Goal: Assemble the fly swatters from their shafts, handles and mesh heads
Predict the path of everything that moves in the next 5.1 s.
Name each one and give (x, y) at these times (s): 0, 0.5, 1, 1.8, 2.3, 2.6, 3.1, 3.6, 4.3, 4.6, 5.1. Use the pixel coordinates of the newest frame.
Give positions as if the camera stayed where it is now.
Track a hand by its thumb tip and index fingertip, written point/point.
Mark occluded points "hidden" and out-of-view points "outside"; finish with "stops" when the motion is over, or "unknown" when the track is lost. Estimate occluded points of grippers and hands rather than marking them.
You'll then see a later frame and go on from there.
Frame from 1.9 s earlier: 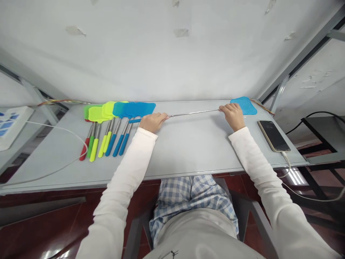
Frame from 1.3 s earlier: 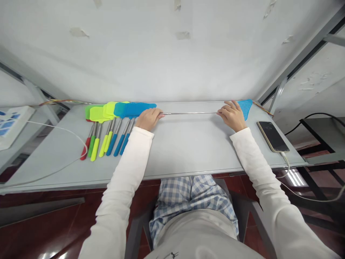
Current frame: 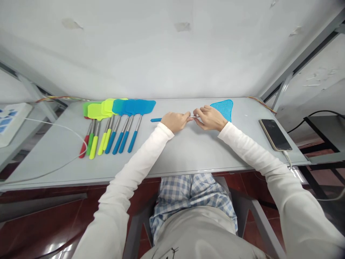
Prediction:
left hand: (192, 119)/(186, 118) (193, 123)/(187, 121) (188, 122)/(182, 122) (173, 118)/(172, 117) (179, 121)/(173, 121) (178, 121)/(172, 120) (174, 121)/(167, 124) (164, 116)/(160, 116) (156, 119)/(151, 119) (156, 120)/(153, 119) (167, 118)/(164, 117)
right hand: (194, 119)/(194, 116) (195, 121)/(197, 120) (200, 120)/(201, 119) (210, 113)/(212, 113) (213, 115)/(216, 115) (214, 114)/(217, 114) (219, 112)/(222, 113) (223, 112)/(226, 112) (231, 111)/(235, 114) (231, 115)/(239, 118) (218, 113)/(224, 116)

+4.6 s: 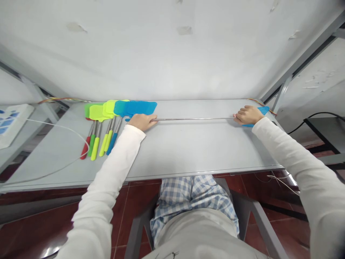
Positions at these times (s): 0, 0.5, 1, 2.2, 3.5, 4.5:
blue telescopic fly swatter: (196, 119) (195, 116) (193, 115) (194, 122) (204, 115) (237, 120)
blue telescopic fly swatter: (147, 108) (147, 108) (147, 108) (147, 108) (147, 108) (161, 118)
left hand: (157, 122)/(154, 121) (168, 120)/(165, 118) (167, 120)/(163, 120) (185, 121)/(180, 121) (199, 128)/(199, 122) (158, 124)/(159, 120)
right hand: (232, 117)/(239, 120) (218, 115)/(225, 118) (216, 113)/(216, 115) (204, 119)/(208, 121) (199, 115)/(200, 121) (235, 120)/(241, 116)

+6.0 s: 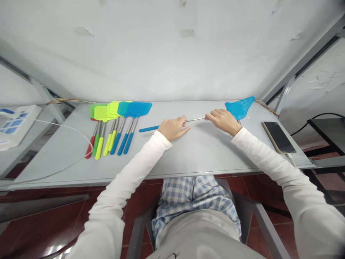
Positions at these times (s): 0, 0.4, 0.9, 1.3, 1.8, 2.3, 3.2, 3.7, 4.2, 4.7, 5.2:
blue telescopic fly swatter: (196, 119) (196, 119) (194, 117) (195, 119) (194, 122) (192, 126) (191, 123) (192, 118) (199, 124) (195, 121) (193, 118)
left hand: (190, 127)/(185, 124) (165, 126)/(162, 126) (163, 124)/(158, 127) (171, 125)/(169, 123) (188, 124)/(185, 124) (191, 128)/(187, 128) (189, 126)/(185, 127) (171, 124)/(167, 128) (187, 126)/(184, 127) (153, 128)/(152, 128) (151, 124)/(149, 125)
right hand: (205, 119)/(207, 119) (227, 115)/(228, 117) (225, 114)/(227, 114) (218, 118)/(219, 119) (197, 122)/(200, 120) (194, 128)/(198, 127) (197, 122)/(197, 123) (217, 114)/(215, 115) (204, 123)/(204, 123) (226, 118)/(227, 119) (227, 115)/(230, 115)

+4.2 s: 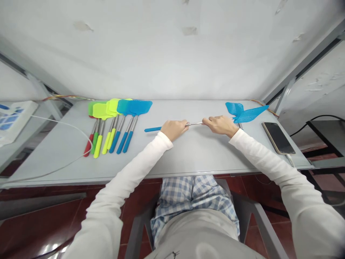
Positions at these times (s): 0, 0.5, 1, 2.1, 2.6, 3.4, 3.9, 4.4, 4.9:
blue telescopic fly swatter: (199, 123) (195, 120) (194, 117) (195, 125) (194, 126) (200, 116) (206, 117) (224, 122) (238, 121)
blue telescopic fly swatter: (134, 124) (134, 124) (134, 124) (134, 124) (134, 124) (134, 124) (134, 124) (135, 122) (146, 122)
left hand: (188, 125)/(184, 126) (153, 126)/(152, 126) (151, 122)/(149, 124) (190, 127)/(188, 126) (178, 129)/(175, 129) (193, 128)/(186, 130) (201, 137)/(200, 134) (140, 127)/(135, 122) (145, 126)/(145, 122)
right hand: (204, 123)/(204, 122) (227, 118)/(228, 119) (228, 115)/(231, 115) (196, 125)/(197, 123) (210, 126)/(213, 126) (202, 118)/(198, 108) (202, 117)/(201, 123) (223, 121)/(227, 120) (237, 123)/(240, 123)

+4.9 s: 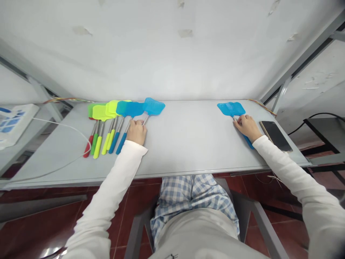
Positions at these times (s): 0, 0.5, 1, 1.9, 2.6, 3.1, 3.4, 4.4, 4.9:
blue telescopic fly swatter: (144, 122) (192, 123) (192, 122) (177, 116) (183, 118) stops
left hand: (144, 126)/(144, 122) (190, 126)/(189, 124) (188, 124)/(188, 125) (170, 122)/(164, 129) (172, 123)/(177, 119) (171, 122)/(176, 119) (174, 122)/(178, 118) (179, 123)/(184, 121) (185, 122)/(186, 123)
right hand: (235, 123)/(238, 122) (202, 126)/(196, 120) (199, 122)/(197, 123) (203, 124)/(206, 112) (208, 120)/(211, 109) (211, 112)/(209, 112) (213, 112)/(209, 112) (214, 112)/(211, 115) (215, 114)/(214, 114)

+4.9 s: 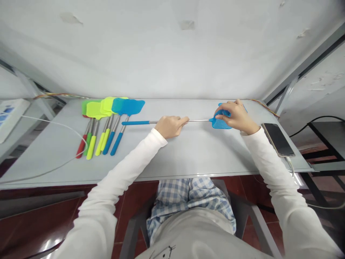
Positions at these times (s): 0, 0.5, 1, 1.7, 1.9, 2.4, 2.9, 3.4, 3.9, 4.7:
blue telescopic fly swatter: (183, 121) (186, 124) (196, 118) (195, 120) (196, 119) (196, 120) (194, 120) (192, 116) (191, 120) (192, 124)
left hand: (183, 123)/(185, 123) (183, 127)/(191, 123) (183, 123)/(180, 122) (175, 125)/(171, 126) (180, 125)/(175, 123) (185, 125)/(178, 124) (165, 128)/(157, 130) (166, 123)/(161, 122) (174, 122)/(173, 120) (186, 126)/(183, 125)
right hand: (216, 115)/(215, 115) (214, 115)/(213, 116) (209, 116)/(210, 118) (211, 117)/(208, 119) (206, 117)/(205, 119) (202, 119)/(201, 120) (221, 115)/(216, 117) (214, 115)/(217, 114) (205, 122)/(210, 121) (194, 126)/(197, 124)

